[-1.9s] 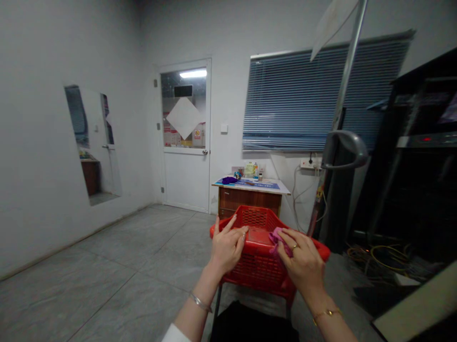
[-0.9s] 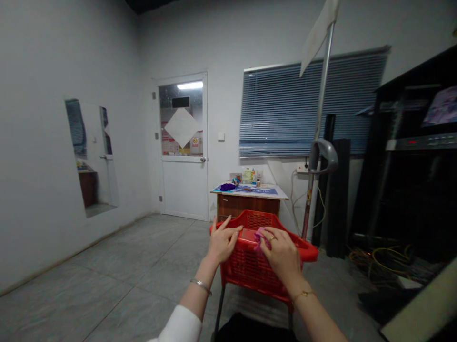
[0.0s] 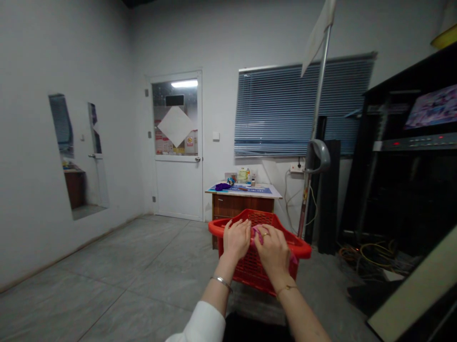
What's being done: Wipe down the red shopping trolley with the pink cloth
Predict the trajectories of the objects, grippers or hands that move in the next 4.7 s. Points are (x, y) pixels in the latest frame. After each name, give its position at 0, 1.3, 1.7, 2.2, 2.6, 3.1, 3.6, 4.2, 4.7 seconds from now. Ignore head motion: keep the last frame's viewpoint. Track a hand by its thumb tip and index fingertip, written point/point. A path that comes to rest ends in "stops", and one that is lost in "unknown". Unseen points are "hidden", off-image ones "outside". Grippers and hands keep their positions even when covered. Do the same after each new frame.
red shopping trolley: (253, 258) (254, 255) (255, 254) (255, 256) (251, 257) (257, 271) (258, 272) (259, 261) (258, 265)
pink cloth: (258, 234) (263, 234) (293, 242) (279, 240) (271, 249) (274, 256) (280, 255) (260, 233) (237, 196)
left hand: (248, 227)/(253, 223) (247, 222)/(251, 220) (245, 222)/(251, 221) (239, 222)/(245, 221) (231, 219)/(236, 218) (259, 233)/(259, 226) (256, 239)/(264, 232) (225, 231)/(236, 223) (224, 236)/(217, 219)
right hand: (260, 233)/(259, 227) (265, 236)/(260, 228) (297, 234)/(293, 229) (269, 243)/(275, 229) (269, 253)/(267, 238) (274, 260)/(269, 245) (284, 256)/(282, 244) (266, 232)/(268, 224) (236, 197)/(244, 187)

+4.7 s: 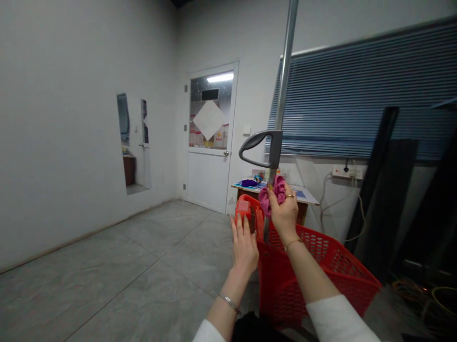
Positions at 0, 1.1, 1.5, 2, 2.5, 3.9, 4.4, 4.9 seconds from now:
red shopping trolley: (289, 274) (299, 268) (304, 268) (303, 269) (304, 270) hidden (305, 267) (305, 267)
pink cloth: (272, 194) (269, 210) (268, 205) (267, 206) (267, 206) (268, 199) (265, 203) (265, 206)
right hand: (271, 195)/(281, 185) (267, 217)/(266, 200) (266, 210)/(271, 194) (267, 210)/(270, 194) (268, 211)/(268, 195) (266, 205)/(268, 188) (266, 209)/(268, 192) (266, 211)/(267, 194)

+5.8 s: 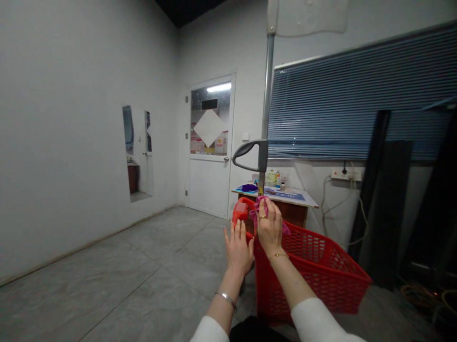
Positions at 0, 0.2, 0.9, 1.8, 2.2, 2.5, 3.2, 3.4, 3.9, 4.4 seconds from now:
red shopping trolley: (298, 267) (299, 265) (304, 266) (298, 269) (290, 274) (289, 273) (291, 270) (279, 281) (291, 282) (276, 278)
pink cloth: (260, 206) (259, 207) (261, 197) (261, 238) (278, 246) (271, 247) (261, 254) (272, 264) (262, 258) (271, 260)
left hand: (249, 238)/(245, 221) (249, 238)/(245, 221) (247, 237)/(244, 221) (246, 234)/(244, 220) (244, 234)/(243, 219) (238, 229)/(238, 215) (255, 243)/(255, 238) (256, 245)/(255, 238) (257, 247)/(258, 242) (257, 247)/(260, 244)
right hand: (261, 215)/(261, 199) (261, 214)/(262, 198) (261, 207)/(262, 191) (263, 238)/(261, 230) (280, 243)/(277, 241) (270, 240)/(271, 242) (259, 254)/(260, 250) (268, 261)/(271, 257) (263, 251)/(265, 254) (270, 256)/(276, 256)

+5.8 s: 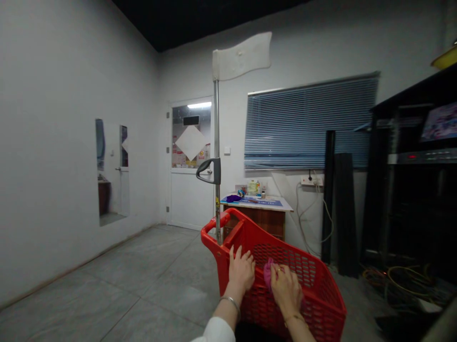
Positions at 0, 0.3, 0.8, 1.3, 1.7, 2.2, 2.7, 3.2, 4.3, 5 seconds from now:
pink cloth: (270, 273) (261, 271) (262, 263) (265, 266) (285, 274) (279, 273) (262, 265) (264, 266) stops
right hand: (270, 267)/(271, 265) (264, 265)/(265, 265) (261, 260)/(264, 263) (269, 262)/(270, 263) (285, 272)/(283, 268) (280, 272)/(278, 267) (264, 265)/(262, 259) (265, 264)/(264, 260) (273, 268)/(270, 261) (268, 269)/(266, 259)

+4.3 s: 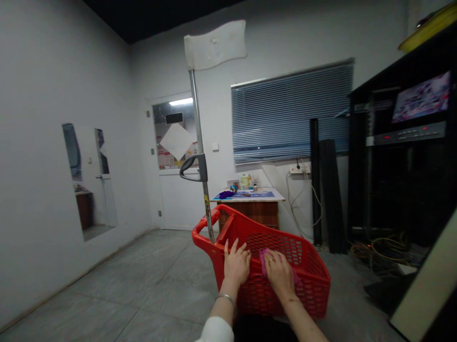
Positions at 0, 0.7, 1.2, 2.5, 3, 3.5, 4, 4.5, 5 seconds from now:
pink cloth: (265, 259) (263, 259) (265, 259) (276, 258) (269, 256) (283, 258) (293, 262) (258, 254) (264, 255)
right hand: (269, 260)/(266, 253) (265, 261)/(262, 252) (269, 265)/(265, 254) (271, 261)/(270, 253) (270, 261)/(267, 253) (280, 263)/(277, 256) (295, 268)/(289, 262) (259, 258)/(256, 253) unknown

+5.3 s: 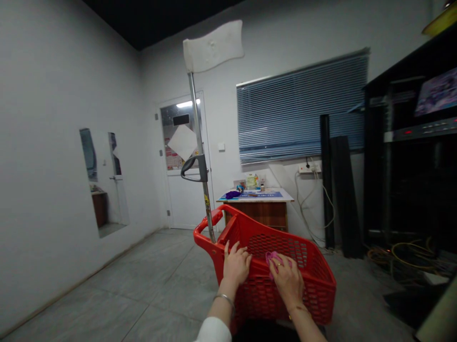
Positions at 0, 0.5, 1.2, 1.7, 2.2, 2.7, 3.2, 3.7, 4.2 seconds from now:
pink cloth: (273, 259) (264, 255) (268, 257) (268, 257) (292, 263) (291, 264) (272, 260) (267, 259) (304, 265)
right hand: (273, 263)/(272, 259) (264, 260)/(264, 255) (268, 260)/(267, 257) (271, 260)/(270, 258) (293, 264)/(291, 261) (291, 267)/(288, 263) (274, 264)/(271, 259) (267, 260)/(269, 256) (300, 267)/(300, 264)

